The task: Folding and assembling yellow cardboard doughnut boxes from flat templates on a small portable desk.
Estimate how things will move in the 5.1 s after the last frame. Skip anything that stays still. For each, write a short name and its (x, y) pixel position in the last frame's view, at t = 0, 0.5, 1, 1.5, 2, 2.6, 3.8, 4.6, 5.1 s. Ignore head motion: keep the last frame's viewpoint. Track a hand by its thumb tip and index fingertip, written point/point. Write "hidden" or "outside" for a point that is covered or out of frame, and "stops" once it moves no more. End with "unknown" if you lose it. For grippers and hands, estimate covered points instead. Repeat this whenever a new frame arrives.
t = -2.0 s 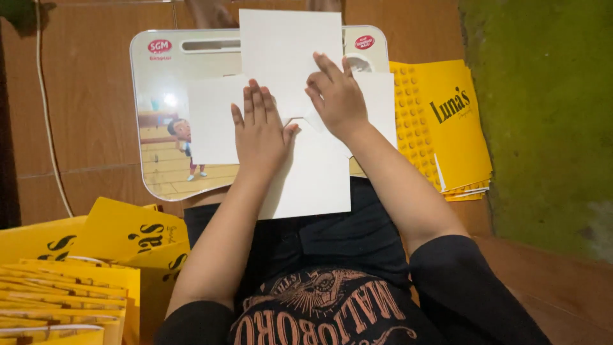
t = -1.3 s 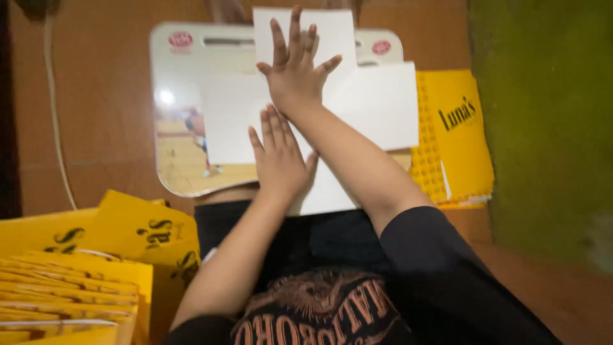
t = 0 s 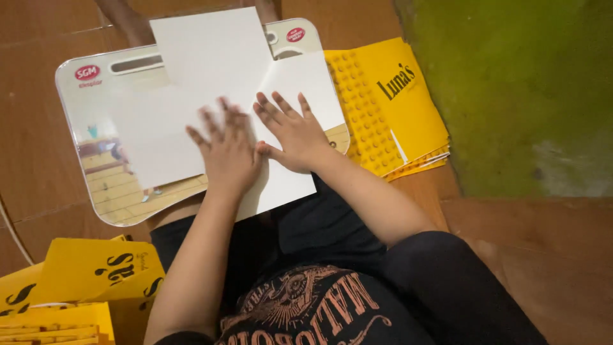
yellow doughnut box with white inside: (235, 120) (242, 111) (242, 114) (246, 110) (235, 117) (234, 117) (234, 122) (235, 116) (243, 123)
left hand: (264, 144)/(231, 112) (289, 122)/(264, 99) (293, 129)/(277, 99) (243, 118)/(237, 82) (291, 103)/(277, 73) (283, 97)/(274, 73) (276, 102)/(256, 72) (276, 102)/(261, 74) (281, 105)/(268, 79)
right hand: (255, 149)/(257, 108) (316, 147)/(321, 117) (305, 133)/(313, 107) (279, 137)/(270, 136) (272, 151)/(275, 149) (297, 88)/(287, 69) (273, 127)/(278, 96) (263, 88)/(272, 66) (296, 130)/(289, 107)

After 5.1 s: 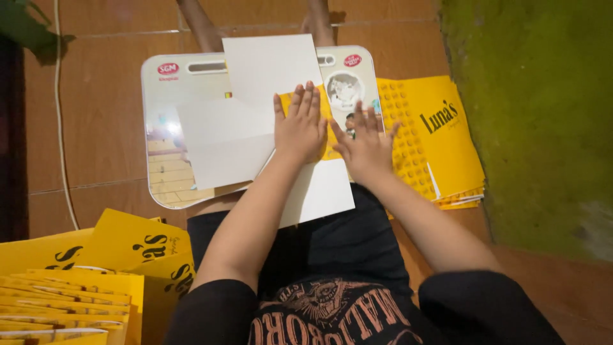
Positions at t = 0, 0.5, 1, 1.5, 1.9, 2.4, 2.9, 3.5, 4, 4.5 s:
left hand: (325, 117)/(316, 91) (301, 117)/(298, 88) (229, 152)/(174, 139) (169, 156)/(202, 134) (168, 160)/(199, 128) (304, 171)/(282, 126) (313, 178)/(287, 133) (311, 177)/(286, 132) (305, 169)/(282, 128) (238, 111)/(233, 98)
right hand: (335, 143)/(332, 120) (304, 125)/(311, 91) (270, 149)/(276, 113) (261, 161)/(255, 138) (259, 163)/(251, 138) (283, 120)/(286, 141) (276, 115)/(292, 71) (238, 103)/(265, 47) (248, 95)/(249, 86) (241, 97)/(246, 96)

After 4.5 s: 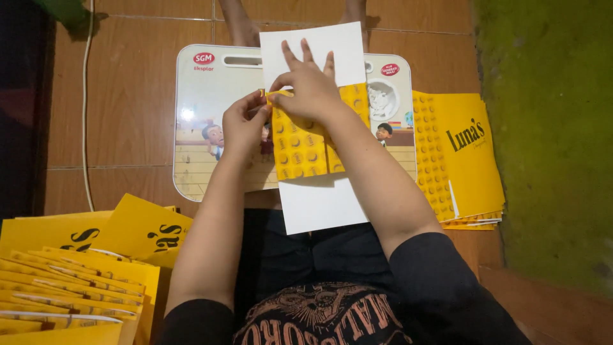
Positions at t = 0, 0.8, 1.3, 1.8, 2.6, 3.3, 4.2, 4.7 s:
yellow doughnut box with white inside: (321, 129) (317, 128) (317, 128) (315, 129) (311, 124) (309, 122) (315, 120) (314, 121)
left hand: (266, 111)/(261, 96) (270, 99)/(262, 90) (258, 96)/(259, 95) (258, 103)/(255, 91) (230, 121)/(240, 99) (307, 122)/(276, 100) (289, 116)/(271, 92) (290, 115)/(266, 92)
right hand: (270, 96)/(275, 95) (278, 116)/(271, 101) (269, 122)/(266, 98) (274, 118)/(268, 95) (271, 115)/(263, 95) (308, 80)/(293, 68) (293, 93)/(284, 87) (290, 97)/(281, 88)

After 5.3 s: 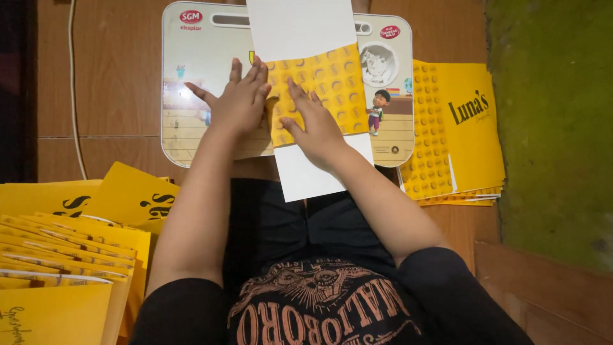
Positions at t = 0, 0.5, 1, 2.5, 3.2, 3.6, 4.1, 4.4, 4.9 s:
left hand: (266, 83)/(264, 68) (285, 98)/(265, 65) (285, 115)/(277, 83) (297, 97)/(271, 64) (297, 97)/(267, 61) (288, 86)/(269, 58) (284, 89)/(271, 64) (305, 96)/(281, 64) (314, 99)/(312, 73)
right hand: (284, 120)/(289, 80) (273, 138)/(283, 86) (292, 110)/(293, 78) (302, 88)/(311, 54) (292, 33)/outside (298, 56)/(314, 17) (329, 135)/(325, 99) (315, 201)/(328, 132) (351, 143)/(350, 133)

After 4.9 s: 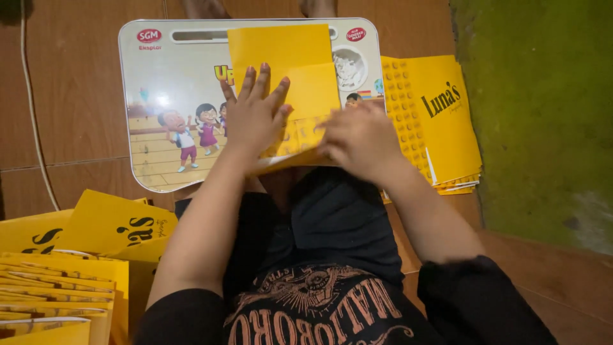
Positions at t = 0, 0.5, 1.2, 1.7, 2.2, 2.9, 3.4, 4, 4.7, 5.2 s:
yellow doughnut box with white inside: (285, 101) (286, 91) (285, 85) (285, 88) (284, 93) (285, 92) (289, 104) (313, 79) (127, 120) outside
left hand: (288, 104)/(284, 79) (297, 92)/(281, 76) (285, 100)/(258, 70) (283, 102)/(269, 77) (292, 107)/(255, 75) (239, 88)/(203, 61) (214, 132)/(210, 123) (258, 151)/(245, 138) (120, 195)/(76, 175) outside
right hand: (326, 143)/(325, 132) (308, 111)/(317, 102) (321, 101)/(346, 67) (281, 94)/(272, 76) (297, 94)/(318, 61) (299, 100)/(310, 63) (258, 177)/(256, 134) (362, 127)/(380, 117) (251, 138)/(255, 121) (22, 325)/(12, 300)

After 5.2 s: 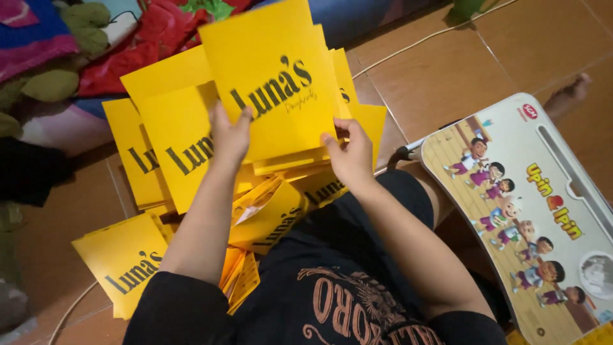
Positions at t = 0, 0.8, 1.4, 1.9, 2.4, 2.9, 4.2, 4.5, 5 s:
yellow doughnut box with white inside: (270, 81) (191, 95) (177, 122) (211, 120) (211, 120) hidden hidden hidden hidden
flat yellow doughnut box template: outside outside outside outside outside outside outside outside (559, 235)
left hand: (252, 107)/(222, 97) (174, 118)/(136, 105) (161, 143)/(121, 133) (258, 113)/(214, 78) (512, 250)/(535, 204) (578, 315)/(609, 283) outside outside (507, 175)/(533, 190)
right hand: (324, 136)/(336, 122) (271, 166)/(274, 137) (244, 193)/(233, 164) (312, 178)/(306, 151) (552, 257)/(569, 250) outside outside outside outside

